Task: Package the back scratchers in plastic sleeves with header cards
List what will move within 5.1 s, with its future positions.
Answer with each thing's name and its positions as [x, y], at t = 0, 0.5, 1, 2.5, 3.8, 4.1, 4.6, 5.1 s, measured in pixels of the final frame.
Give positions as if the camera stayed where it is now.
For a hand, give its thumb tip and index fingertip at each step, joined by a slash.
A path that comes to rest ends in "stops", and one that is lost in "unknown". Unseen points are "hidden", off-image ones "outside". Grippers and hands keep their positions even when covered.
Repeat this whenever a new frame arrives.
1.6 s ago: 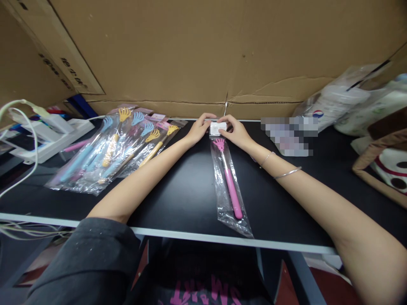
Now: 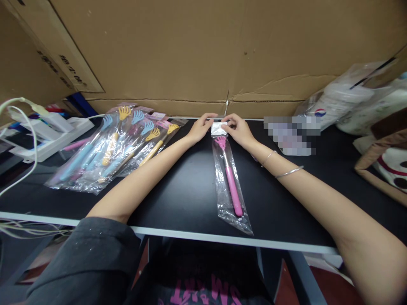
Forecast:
left hand: [213, 120]/[217, 117] [211, 122]/[217, 117] [211, 122]/[217, 118] [211, 121]/[212, 113] [212, 124]/[215, 117] [213, 126]/[215, 118] [215, 133]/[218, 120] [212, 133]/[218, 120]

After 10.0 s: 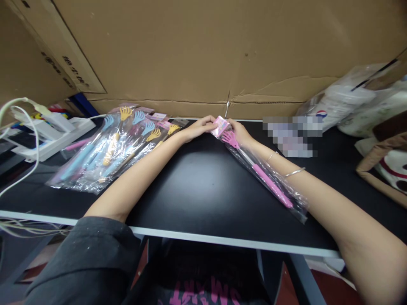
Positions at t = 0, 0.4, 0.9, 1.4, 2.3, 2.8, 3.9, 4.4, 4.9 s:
pink back scratcher in plastic sleeve: [259, 171] [241, 172] [228, 173] [213, 169] [214, 170] [214, 170] [219, 172] stops
left hand: [220, 125]/[216, 127] [218, 124]/[216, 124] [217, 126]/[218, 127] [216, 122]/[213, 127] [215, 120]/[210, 129] stops
right hand: [218, 131]/[224, 129] [224, 129]/[222, 128] [223, 123]/[226, 126] [222, 124]/[227, 126] [223, 123]/[228, 127] [223, 123]/[227, 127] stops

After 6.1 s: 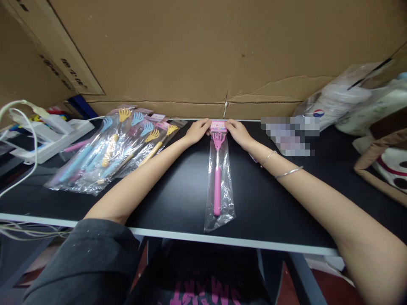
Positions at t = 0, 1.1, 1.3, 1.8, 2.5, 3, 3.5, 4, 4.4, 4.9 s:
pink back scratcher in plastic sleeve: [218, 174] [214, 172] [214, 172] [215, 172] [214, 172] [220, 177] [137, 150] [111, 144] [116, 147] [133, 154]
left hand: [211, 120]/[210, 130] [212, 124]/[206, 135] [211, 126]/[207, 135] [212, 127]/[209, 135] [204, 164]/[216, 164] [220, 174]/[221, 178] [144, 141]/[153, 144] [106, 139]/[122, 137] [102, 140]/[125, 133] [157, 150]/[162, 142]
right hand: [224, 123]/[226, 129] [223, 125]/[226, 132] [223, 126]/[227, 134] [230, 122]/[235, 129] [230, 119]/[233, 129] [228, 119]/[231, 128] [225, 122]/[229, 131] [225, 122]/[227, 132] stops

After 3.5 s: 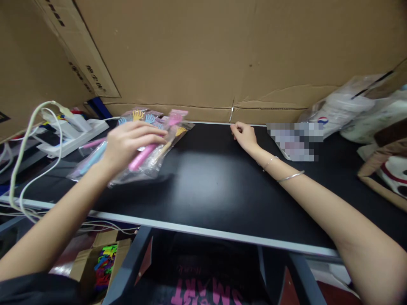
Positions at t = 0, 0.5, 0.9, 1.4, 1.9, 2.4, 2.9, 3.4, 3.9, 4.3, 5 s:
pink back scratcher in plastic sleeve: [150, 149] [125, 143] [129, 146] [144, 153] [156, 153] [175, 163] [155, 156] [154, 149] [150, 154] stops
yellow back scratcher in plastic sleeve: [165, 148] [165, 148] [165, 148] [168, 148] [198, 154] [215, 158] [222, 154] [222, 155] [221, 162] [225, 171] [225, 174]
left hand: [157, 140]/[164, 144] [121, 138]/[134, 137] [118, 139]/[138, 134] [166, 150]/[170, 143] [199, 160]/[197, 150] [208, 178]/[213, 158] [153, 164]/[162, 152] [165, 153]/[168, 143] [220, 135]/[221, 130] [221, 134]/[224, 130] [222, 134]/[221, 133]
right hand: [231, 126]/[234, 135] [230, 126]/[232, 135] [229, 127]/[231, 135] [228, 129]/[229, 136] [230, 128]/[230, 136] [224, 134]/[222, 133] [226, 133]/[223, 135] [226, 133]/[222, 136] [230, 128]/[226, 130] [227, 127]/[226, 130] [224, 130]/[224, 132]

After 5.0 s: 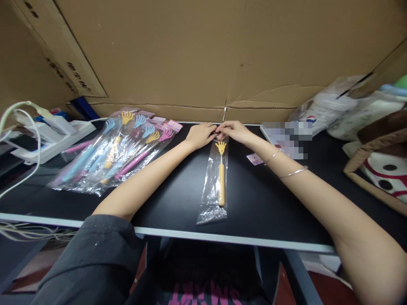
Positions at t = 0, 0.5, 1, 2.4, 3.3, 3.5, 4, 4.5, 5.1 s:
pink and white header card: [254, 158] [256, 159] [242, 150] [234, 127] [232, 132] [228, 135] stops
left hand: [216, 134]/[215, 133] [216, 132]/[215, 134] [211, 124]/[214, 130] [213, 127]/[213, 126] [213, 121]/[215, 124] [215, 122]/[216, 125] [218, 123]/[219, 126] [224, 132]/[222, 132] [217, 138]/[222, 132]
right hand: [217, 130]/[217, 132] [248, 153]/[244, 152] [244, 156]/[236, 151] [230, 126]/[235, 125] [231, 129]/[228, 126] [226, 131]/[223, 131] [221, 127]/[224, 131] [225, 126]/[227, 129] [224, 128]/[226, 131]

